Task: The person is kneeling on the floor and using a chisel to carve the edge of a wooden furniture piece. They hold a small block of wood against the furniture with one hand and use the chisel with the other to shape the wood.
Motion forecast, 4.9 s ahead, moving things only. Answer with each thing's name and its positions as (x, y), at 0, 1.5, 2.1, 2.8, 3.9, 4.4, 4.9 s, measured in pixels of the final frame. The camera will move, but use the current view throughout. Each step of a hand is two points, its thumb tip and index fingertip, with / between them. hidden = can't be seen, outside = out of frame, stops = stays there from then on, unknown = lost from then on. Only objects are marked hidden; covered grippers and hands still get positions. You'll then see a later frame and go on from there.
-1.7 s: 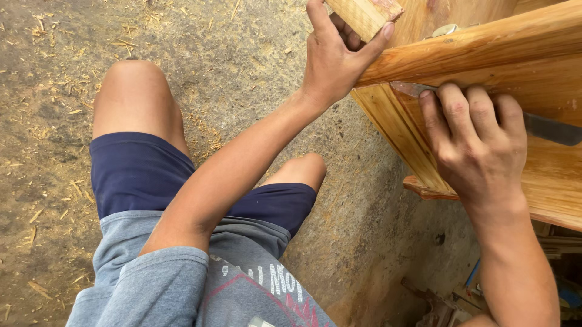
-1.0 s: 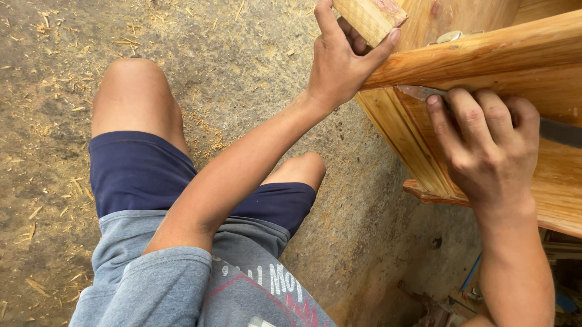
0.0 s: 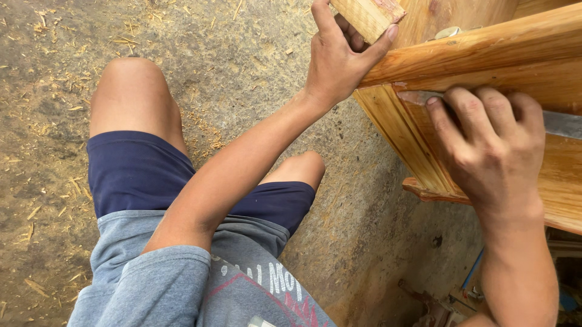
wood block with pink putty: (368, 15) outside (273, 31) outside outside stops
thin metal chisel blade: (493, 111) (441, 113) (327, 69) (440, 137) (428, 121) (429, 120) (458, 124)
left hand: (390, 32)/outside (365, 18)/outside (279, 85)/(208, 22) outside (386, 16)/outside (390, 15)/outside (391, 15)/outside
right hand: (441, 104)/(437, 101) (439, 117)/(454, 112) (326, 98)/(334, 78) (425, 136)/(429, 118) (417, 117)/(417, 104) (415, 116)/(415, 101) (434, 125)/(429, 105)

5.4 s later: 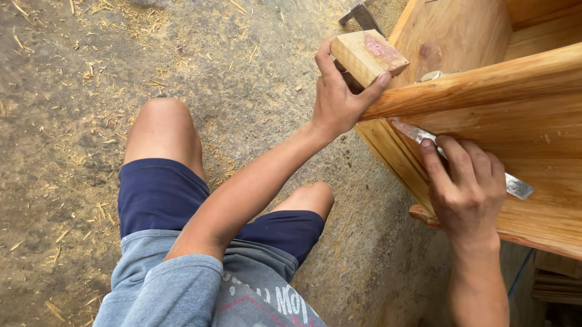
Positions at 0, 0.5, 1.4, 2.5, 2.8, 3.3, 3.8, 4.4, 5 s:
wood block with pink putty: (369, 57) (369, 59) (370, 60) (367, 34) (369, 33) (368, 33) (367, 35) (349, 37) hidden
thin metal chisel blade: (457, 157) (454, 154) (457, 158) (348, 130) (352, 128) (352, 125) (355, 129) (335, 175) (308, 173)
left hand: (387, 76)/(341, 34) (386, 80)/(340, 37) (387, 81)/(342, 39) (365, 54)/(324, 17) (365, 51)/(324, 15) (363, 52)/(321, 14) (364, 55)/(322, 16) (359, 53)/(319, 13) (316, 39)/(323, 52)
right hand: (437, 152)/(428, 141) (431, 153)/(425, 141) (432, 153)/(425, 141) (339, 139)/(355, 126) (345, 136)/(362, 124) (345, 131)/(360, 118) (350, 138)/(361, 125) (322, 171)/(324, 175) (303, 164)/(298, 163)

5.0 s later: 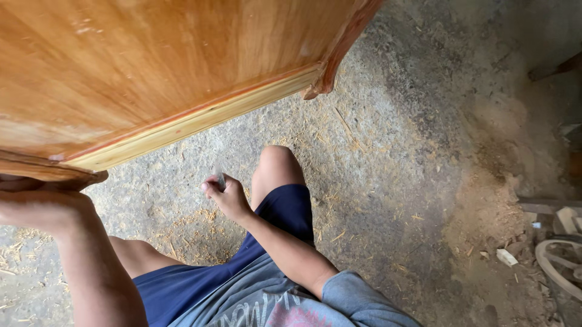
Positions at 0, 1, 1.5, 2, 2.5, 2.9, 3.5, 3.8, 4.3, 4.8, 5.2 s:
wood block with pink putty: hidden hidden outside outside (0, 157) outside outside outside outside (223, 179) (218, 141)
thin metal chisel blade: (221, 182) (274, 157) (337, 102) (341, 98) (363, 105) (341, 94) (327, 105) (343, 118) (316, 130) (315, 133) (323, 114)
left hand: outside/(42, 157) outside/(37, 175) outside/(13, 171) outside outside/(11, 168) outside/(20, 173) outside outside/(4, 168) outside/(24, 180) (198, 211)/(171, 193) (205, 167)/(182, 144)
right hand: (203, 186)/(204, 187) (275, 162)/(270, 156) (314, 90)/(341, 66) (324, 87)/(351, 67) (368, 100)/(369, 73) (344, 90)/(345, 68) (317, 97)/(319, 89) (343, 101)/(334, 103) (309, 116)/(314, 118) (311, 127)/(313, 115) (326, 118)/(326, 112)

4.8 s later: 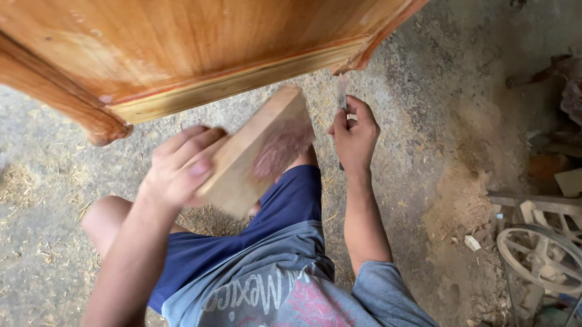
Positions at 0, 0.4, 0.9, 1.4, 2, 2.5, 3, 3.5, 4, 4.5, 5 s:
wood block with pink putty: (261, 151) (256, 112) (252, 113) stops
thin metal chisel blade: (343, 116) (354, 98) (353, 79) (354, 112) (344, 104) (349, 102) (349, 92) (347, 100) (351, 86) (347, 90) (345, 113)
left hand: (233, 182)/(207, 160) (237, 137)/(221, 109) (228, 135)/(224, 104) (235, 142)/(221, 106) (238, 142)/(222, 107) (240, 144)/(221, 108) (238, 145)/(223, 105) (239, 157)/(218, 101) (240, 156)/(221, 101) (236, 145)/(220, 104) (243, 155)/(222, 105)
right hand: (340, 109)/(344, 97) (356, 102)/(358, 96) (363, 93)/(358, 86) (354, 105)/(356, 96) (344, 96)/(350, 90) (351, 103)/(354, 94) (351, 98)/(352, 92) (350, 106)/(352, 97) (358, 90)/(355, 83) (350, 96)/(352, 88) (347, 114)/(352, 106)

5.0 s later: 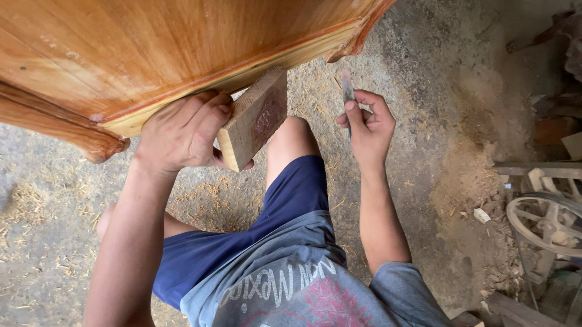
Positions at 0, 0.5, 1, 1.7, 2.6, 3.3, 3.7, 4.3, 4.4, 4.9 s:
thin metal chisel blade: (348, 102) (296, 114) (301, 120) (297, 108) (330, 102) (332, 95) (333, 95) (330, 99) stops
left hand: (251, 157)/(225, 110) (250, 166)/(226, 105) (251, 160)/(227, 99) (242, 145)/(231, 99) (253, 156)/(228, 103) (252, 157)/(233, 101) (251, 154)/(228, 103) (249, 150)/(232, 101) (253, 155)/(230, 102) (254, 157)/(230, 104)
right hand: (350, 103)/(354, 94) (299, 122)/(300, 117) (296, 125)/(307, 105) (301, 122)/(301, 111) (333, 84)/(336, 91) (338, 81)/(339, 85) (335, 82)/(337, 88) (333, 85)/(336, 91) stops

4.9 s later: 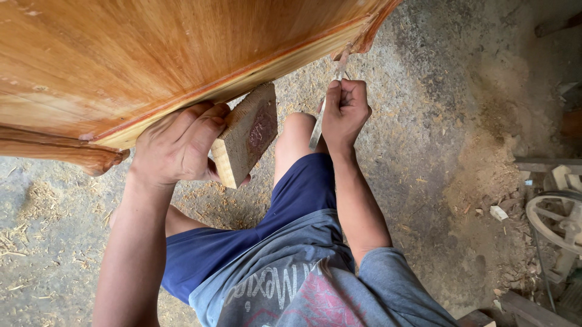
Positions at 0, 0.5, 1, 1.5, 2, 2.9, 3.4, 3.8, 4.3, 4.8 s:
thin metal chisel blade: (329, 98) (344, 76) (344, 111) (331, 101) (331, 102) (328, 97) (333, 95) (330, 103) stops
left hand: (248, 164)/(220, 111) (244, 169)/(221, 114) (237, 157)/(211, 110) (244, 164)/(215, 110) (239, 158)/(217, 112) (236, 153)/(225, 115) (229, 149)/(223, 123) (229, 144)/(219, 118) (227, 143)/(221, 119) (239, 150)/(220, 119)
right hand: (333, 82)/(336, 86) (340, 81)/(341, 90) (344, 100)/(348, 104) (332, 83)/(335, 89) (334, 82)/(337, 89) (334, 81)/(338, 87) (337, 82)/(340, 83) (336, 88)/(339, 92) (332, 83)/(336, 92) (337, 86)/(340, 93)

